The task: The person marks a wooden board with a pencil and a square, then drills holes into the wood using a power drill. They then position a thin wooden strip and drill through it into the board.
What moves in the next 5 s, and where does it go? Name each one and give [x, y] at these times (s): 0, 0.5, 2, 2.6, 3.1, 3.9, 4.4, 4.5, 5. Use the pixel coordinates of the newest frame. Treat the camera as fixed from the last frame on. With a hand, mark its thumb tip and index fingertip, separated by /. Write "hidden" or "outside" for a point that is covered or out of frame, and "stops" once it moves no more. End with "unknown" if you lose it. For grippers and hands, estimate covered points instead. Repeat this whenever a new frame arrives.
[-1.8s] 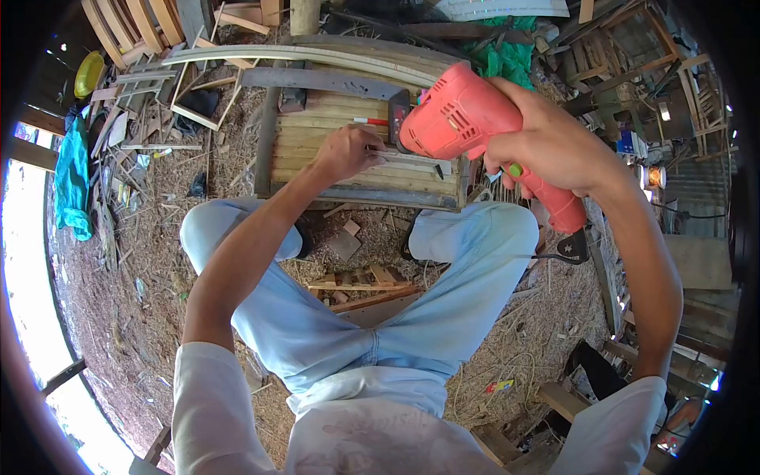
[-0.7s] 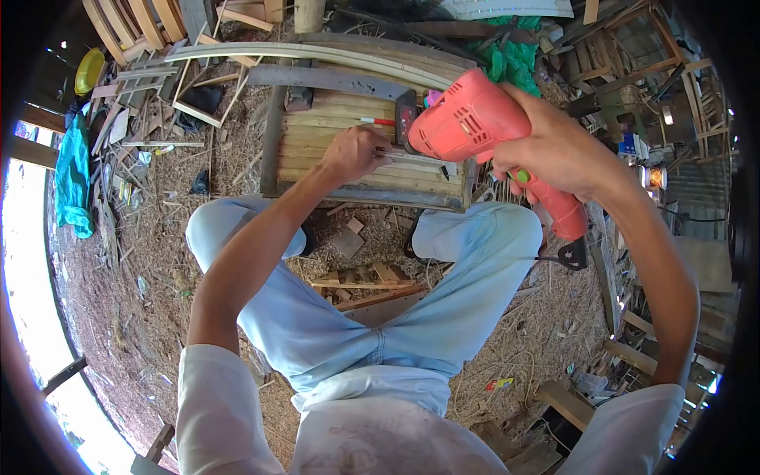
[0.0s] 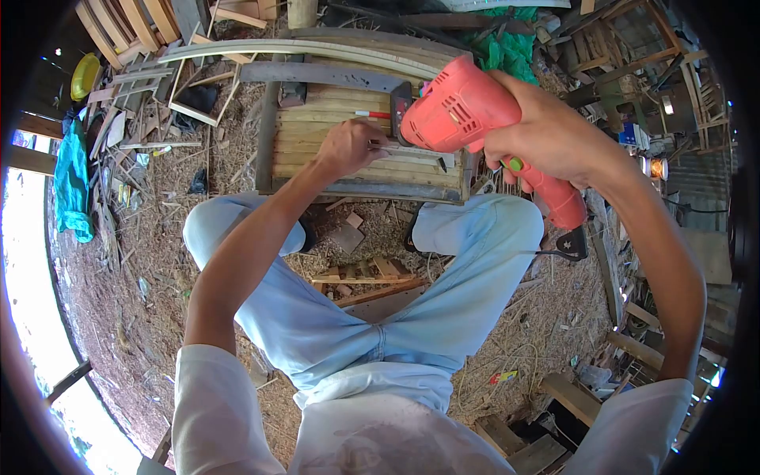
red power drill: [469, 108] [462, 106] [455, 109] [452, 105] [502, 92] [477, 111] stops
right hand: [493, 149]/[473, 105] [485, 146]/[467, 102] [479, 143]/[461, 105] [479, 141]/[459, 101] [527, 140]/[505, 78] [502, 155]/[480, 91] [505, 156]/[484, 99] stops

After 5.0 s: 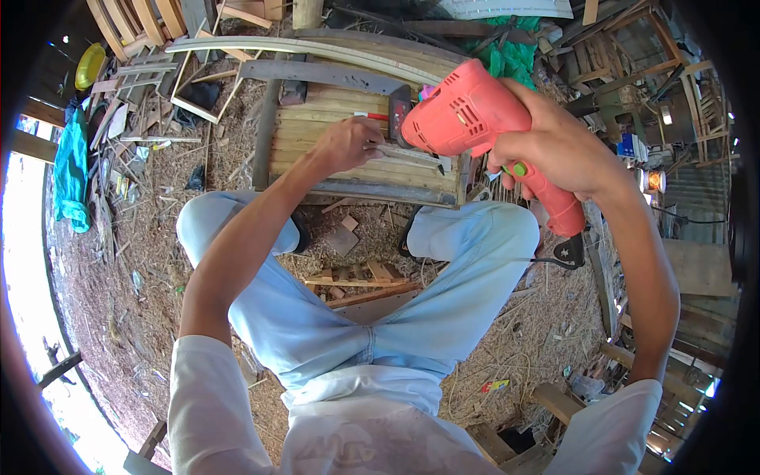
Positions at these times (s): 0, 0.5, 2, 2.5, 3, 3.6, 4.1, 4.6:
red power drill: [475, 113] [474, 112] [476, 109] [476, 110] [475, 108] [474, 110] [465, 102] [456, 102]
right hand: [498, 151]/[482, 105] [498, 151]/[481, 102] [501, 151]/[480, 101] [500, 149]/[481, 103] [499, 149]/[481, 96] [497, 150]/[479, 98] [490, 138]/[468, 94] [481, 136]/[462, 90]

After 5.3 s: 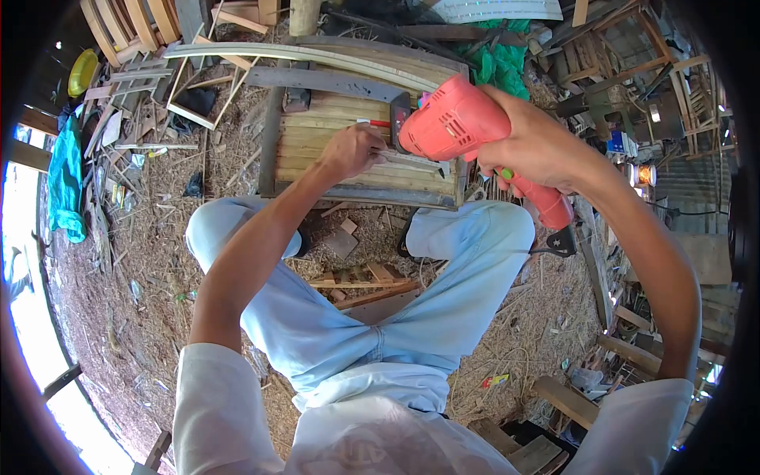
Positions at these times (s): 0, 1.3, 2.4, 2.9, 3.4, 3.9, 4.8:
red power drill: [462, 121] [463, 125] [467, 118] [485, 124] [472, 128] stops
right hand: [485, 156]/[467, 114] [487, 158]/[465, 111] [491, 155]/[472, 106] [509, 168]/[493, 105] [495, 167]/[478, 108] stops

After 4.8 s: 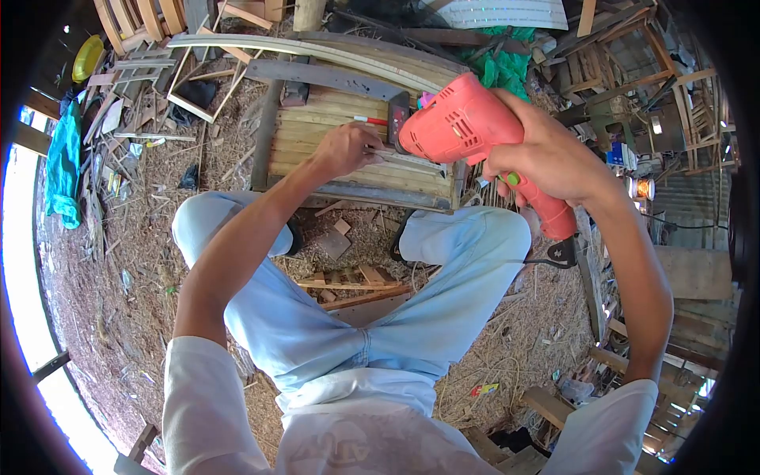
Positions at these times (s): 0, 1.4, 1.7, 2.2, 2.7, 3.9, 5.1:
red power drill: [469, 122] [465, 120] [463, 115] [467, 119] [465, 117] [459, 117] [489, 97]
right hand: [494, 163]/[477, 111] [495, 157]/[466, 91] [495, 152]/[462, 86] [498, 155]/[466, 88] [495, 154]/[466, 93] [488, 151]/[459, 93] [515, 137]/[491, 79]

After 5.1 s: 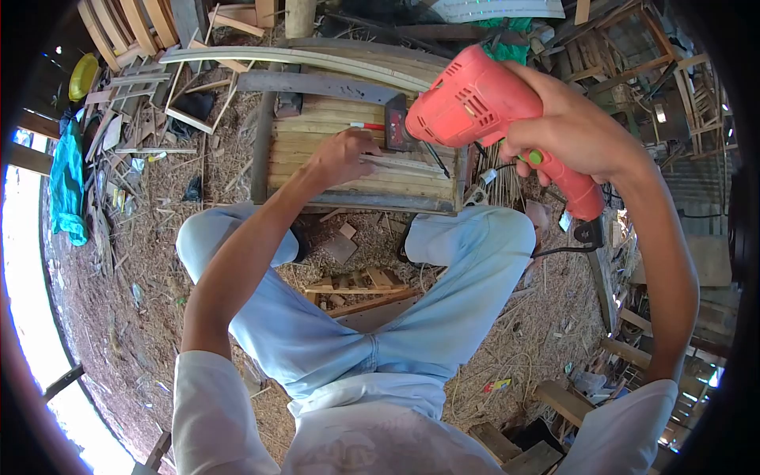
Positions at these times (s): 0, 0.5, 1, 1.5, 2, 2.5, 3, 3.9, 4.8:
red power drill: [483, 101] [466, 116] [467, 116] [462, 118] [462, 117] [457, 115] [453, 117] [448, 121] [445, 123]
right hand: [512, 144]/[485, 81] [492, 156]/[471, 96] [493, 160]/[469, 99] [488, 157]/[466, 97] [490, 155]/[468, 95] [485, 154]/[455, 92] [483, 158]/[459, 98] [472, 155]/[448, 93] [470, 160]/[446, 97]

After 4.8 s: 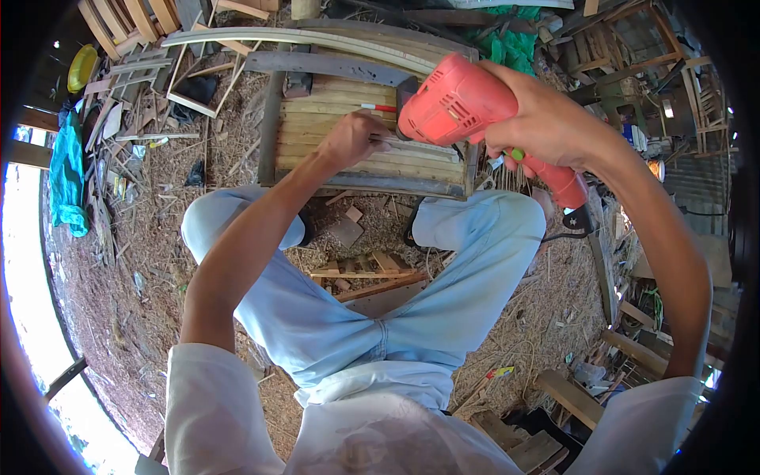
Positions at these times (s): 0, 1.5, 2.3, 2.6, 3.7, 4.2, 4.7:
red power drill: [465, 103] [506, 78] [535, 83] [523, 42] [488, 99] [434, 121] [391, 133]
short thin wooden strip: [407, 145] [407, 144] [416, 142] [397, 71] [315, 92] [281, 59] [256, 72]
left hand: [385, 147]/[387, 133] [384, 146]/[386, 131] [392, 138]/[395, 126] [390, 85]/[379, 87] [319, 79]/[313, 82] [286, 45]/[254, 31] [255, 48]/[245, 43]
right hand: [493, 141]/[465, 78] [538, 126]/[513, 57] [551, 122]/[564, 58] [516, 83]/[538, 50] [478, 140]/[496, 102] [438, 168]/[449, 123] [401, 180]/[411, 131]

